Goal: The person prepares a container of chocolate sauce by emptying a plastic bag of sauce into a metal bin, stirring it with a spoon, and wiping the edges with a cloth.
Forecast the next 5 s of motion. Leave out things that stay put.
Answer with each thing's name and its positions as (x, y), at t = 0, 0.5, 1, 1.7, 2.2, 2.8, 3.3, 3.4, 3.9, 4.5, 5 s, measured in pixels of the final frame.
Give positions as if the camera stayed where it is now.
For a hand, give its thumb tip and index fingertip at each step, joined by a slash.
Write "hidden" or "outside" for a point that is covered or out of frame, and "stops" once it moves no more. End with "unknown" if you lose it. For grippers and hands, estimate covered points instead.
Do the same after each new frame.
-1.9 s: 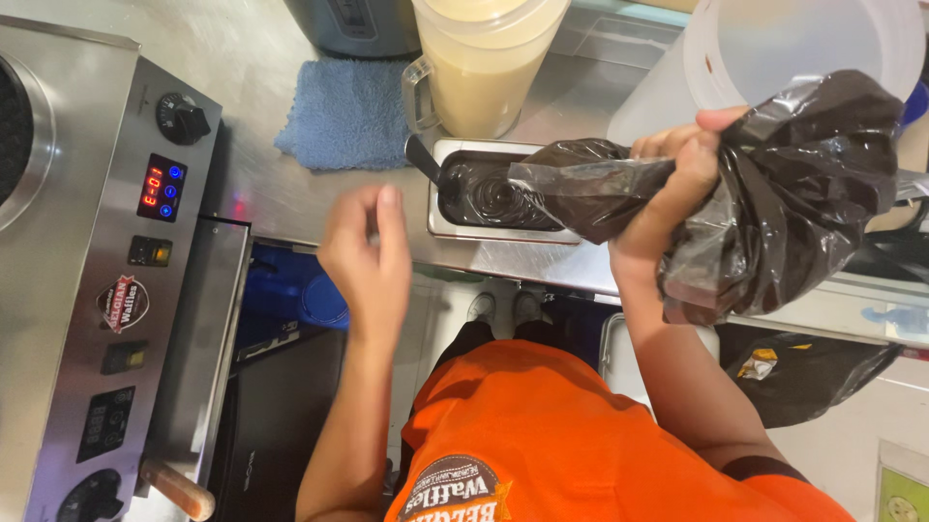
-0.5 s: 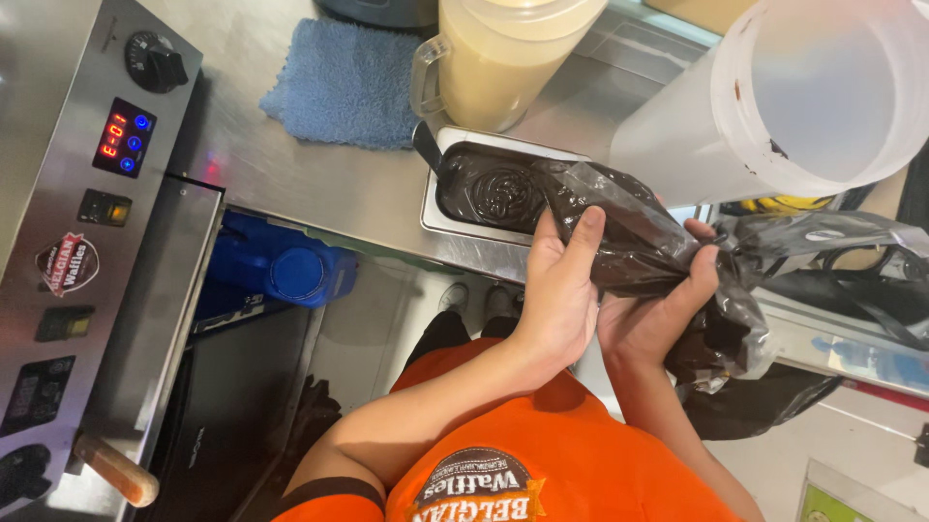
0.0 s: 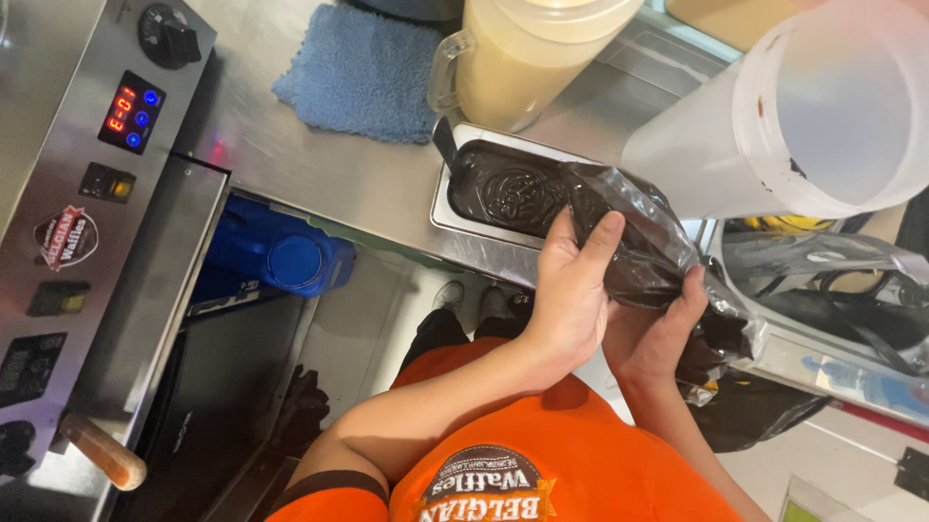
plastic bag of chocolate sauce: (650, 254) (654, 251) (639, 240) (641, 267) (650, 260) (647, 263) (648, 267) (647, 267) (629, 271) (617, 284) (621, 281)
left hand: (611, 219)/(616, 202) (618, 222)/(620, 208) (620, 223)/(629, 212) (617, 231)/(640, 227) (642, 260)/(638, 226) (658, 296)/(609, 216) (663, 293)/(628, 217) (661, 293)/(625, 212) (635, 305)/(606, 221) (627, 325)/(594, 225) (618, 324)/(589, 235)
right hand: (702, 267)/(649, 226) (693, 276)/(614, 262) (625, 308)/(680, 157) (623, 250)/(614, 174) (644, 220)/(621, 165) (614, 211)/(603, 173) (593, 216)/(583, 161) (593, 212)/(583, 162) (586, 191)/(591, 180) (579, 180)/(598, 183) (562, 205)/(591, 189)

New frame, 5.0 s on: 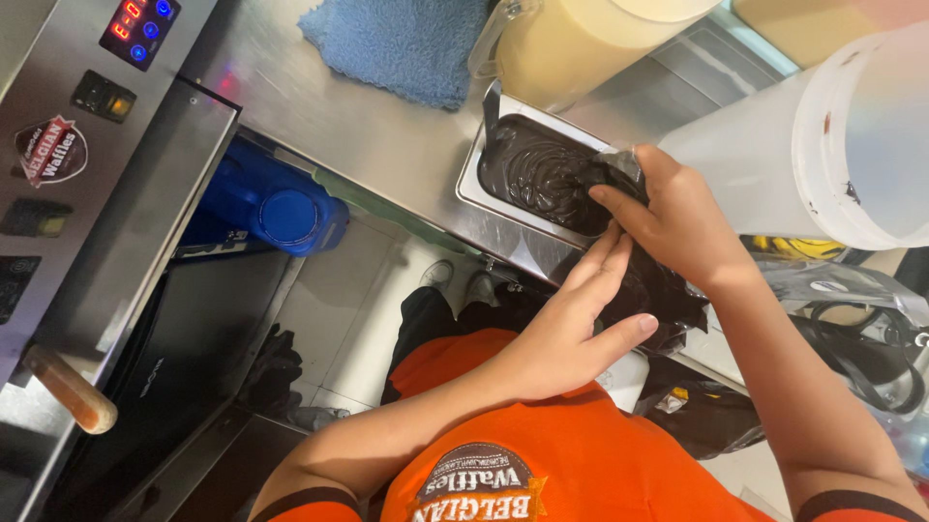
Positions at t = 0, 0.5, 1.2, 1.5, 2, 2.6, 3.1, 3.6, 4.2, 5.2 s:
plastic bag of chocolate sauce: (650, 283) (647, 286) (645, 286) (644, 287) (640, 286) (629, 292) (629, 283) (643, 287) (650, 284) (657, 283)
metal spreading spatula: (491, 112) (491, 112) (491, 112) (491, 112) (491, 112) (491, 112) (491, 112) (553, 126) (615, 151) (591, 136)
right hand: (597, 196)/(629, 184) (605, 187)/(614, 178) (613, 160)/(598, 170) (606, 177)/(608, 180) (602, 179)/(607, 170) (596, 181)/(603, 170) (623, 185)/(635, 164) (640, 187)/(664, 169) (668, 185)/(686, 173) (688, 189)/(700, 171)

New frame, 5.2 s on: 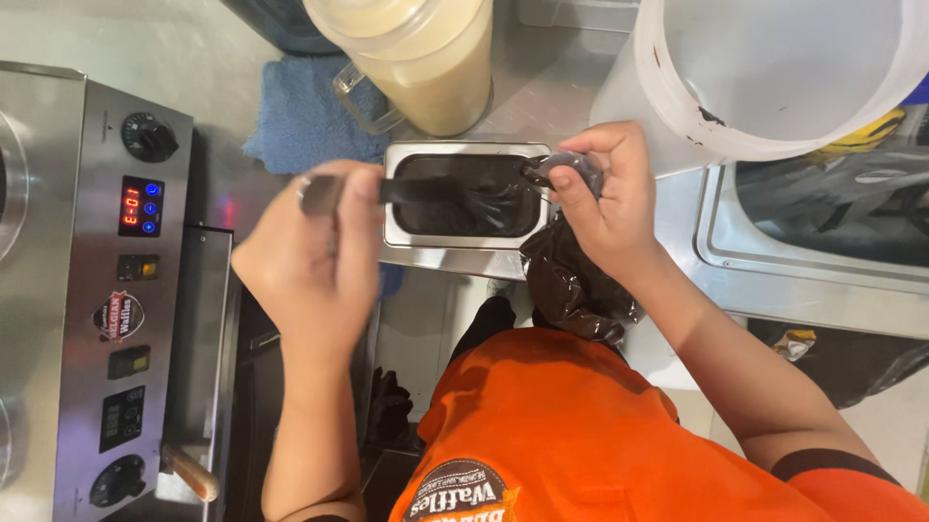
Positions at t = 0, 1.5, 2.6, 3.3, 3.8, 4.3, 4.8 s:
plastic bag of chocolate sauce: (570, 273) (824, 277) (845, 262) (807, 263) (795, 250) (819, 251) (859, 240)
metal spreading spatula: (392, 190) (363, 193) stops
tall translucent plastic container: (755, 75) (755, 75) (755, 75) (755, 75) (731, 59) (715, 104) (706, 43)
left hand: (365, 175)/(370, 182) (579, 287)/(583, 245) outside (800, 328)/(811, 241) (772, 192)/(834, 149) (759, 215)/(810, 187) (815, 294)/(848, 200)
right hand: (560, 174)/(576, 146) outside outside/(909, 192) outside outside outside outside

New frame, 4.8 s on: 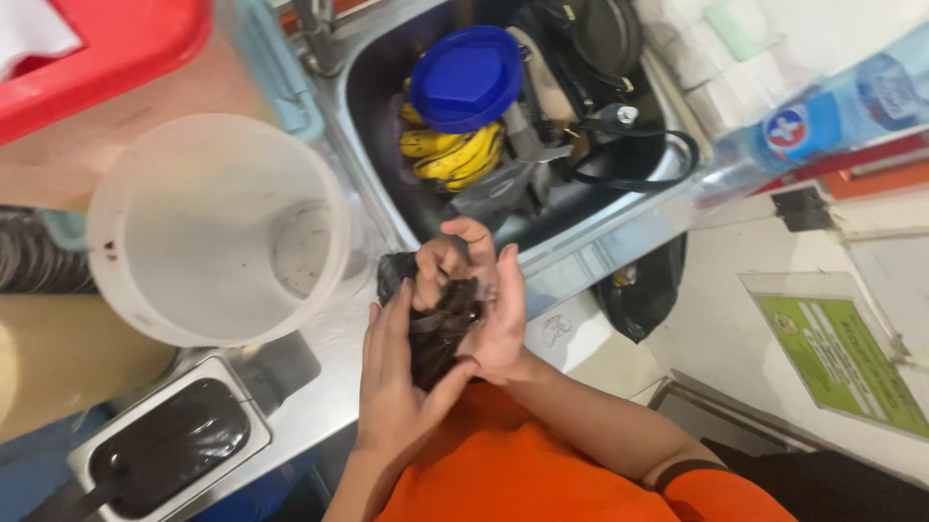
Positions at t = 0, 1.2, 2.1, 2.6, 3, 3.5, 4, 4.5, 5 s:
plastic bag of chocolate sauce: (436, 319) (453, 314) (453, 312) (452, 311) (451, 317) (441, 323) (436, 336) (446, 384) (449, 384)
white paper tissue: hidden hidden hidden hidden (759, 49) (451, 299) (443, 311) (445, 318) (442, 307)
left hand: (458, 361)/(404, 299) (459, 338)/(412, 300) (464, 334)/(421, 298) (466, 335)/(422, 299) (465, 336)/(423, 300) (464, 339)/(417, 306) (463, 344)/(414, 312) (456, 320)/(414, 311) (428, 310)/(419, 309)
right hand: (514, 244)/(449, 228) (821, 91)/(811, 99) (742, 76)/(749, 74) (754, 61)/(762, 59) (787, 43)/(785, 38) (508, 309)/(496, 302) (470, 301)/(442, 291) (458, 306)/(441, 289) (454, 321)/(426, 294)

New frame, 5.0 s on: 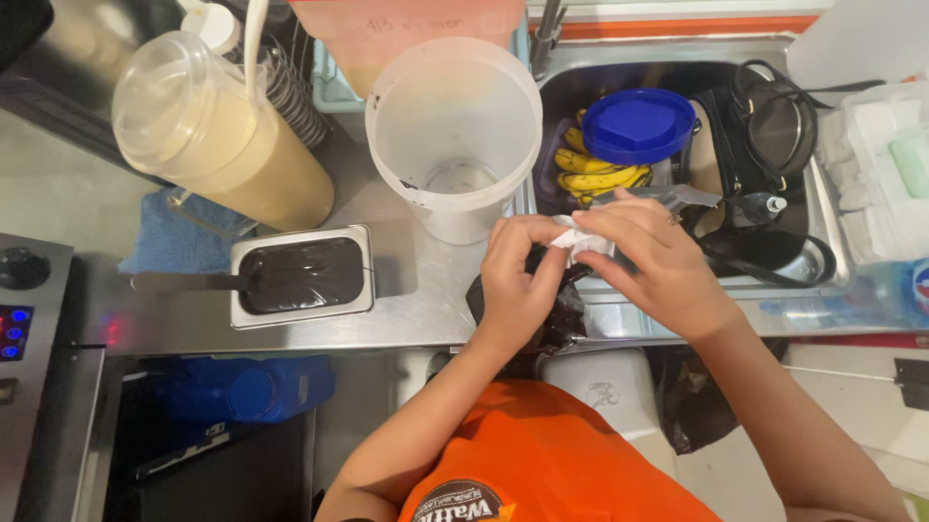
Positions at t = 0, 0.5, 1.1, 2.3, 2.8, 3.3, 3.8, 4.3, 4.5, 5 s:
plastic bag of chocolate sauce: (552, 307) (552, 307) (566, 298) (511, 282) (499, 219) (480, 119) (439, 186) (452, 183) (466, 167) (444, 151)
white paper tissue: (581, 239) (562, 244) (592, 246) (662, 273) (602, 226) (548, 184) (500, 146) (500, 172) (490, 174) (490, 174)
left hand: (562, 243)/(560, 233) (564, 242)/(553, 224) (569, 256)/(566, 244) (645, 303)/(636, 262) unknown
right hand: (582, 258)/(583, 213) (578, 258)/(574, 229) (591, 261)/(588, 218) (530, 370)/(582, 287) unknown

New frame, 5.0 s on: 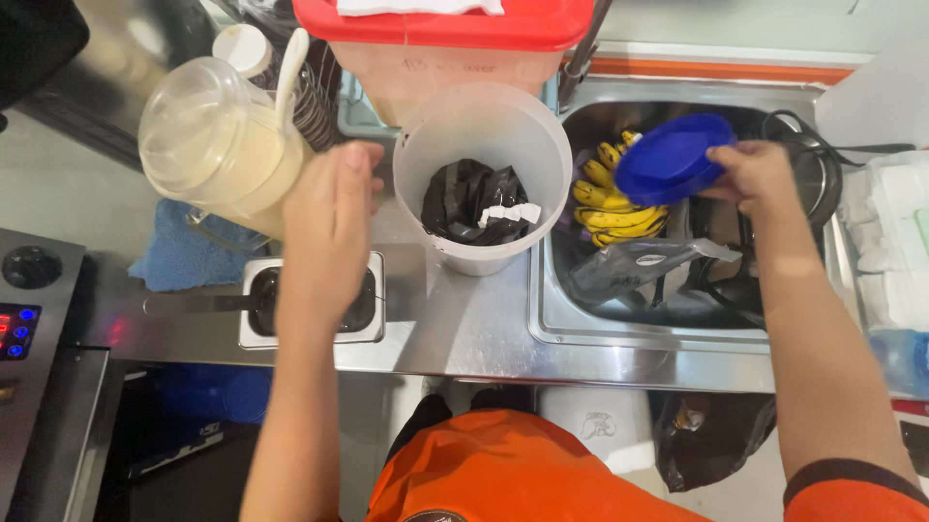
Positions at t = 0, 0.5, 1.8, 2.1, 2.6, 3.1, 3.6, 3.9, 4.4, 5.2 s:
tall translucent plastic container: (482, 177) (457, 248) (442, 417) outside outside outside outside outside outside hidden
round blue lid: (674, 160) (499, 184) (507, 491) outside outside outside outside outside outside hidden
left hand: (351, 144)/(379, 150) (345, 139)/(420, 171) (423, 518)/(403, 498) outside outside outside outside outside outside outside
right hand: (710, 149)/(715, 147) (458, 297)/(466, 224) (610, 391)/(597, 350) outside/(459, 503) outside outside outside outside outside outside

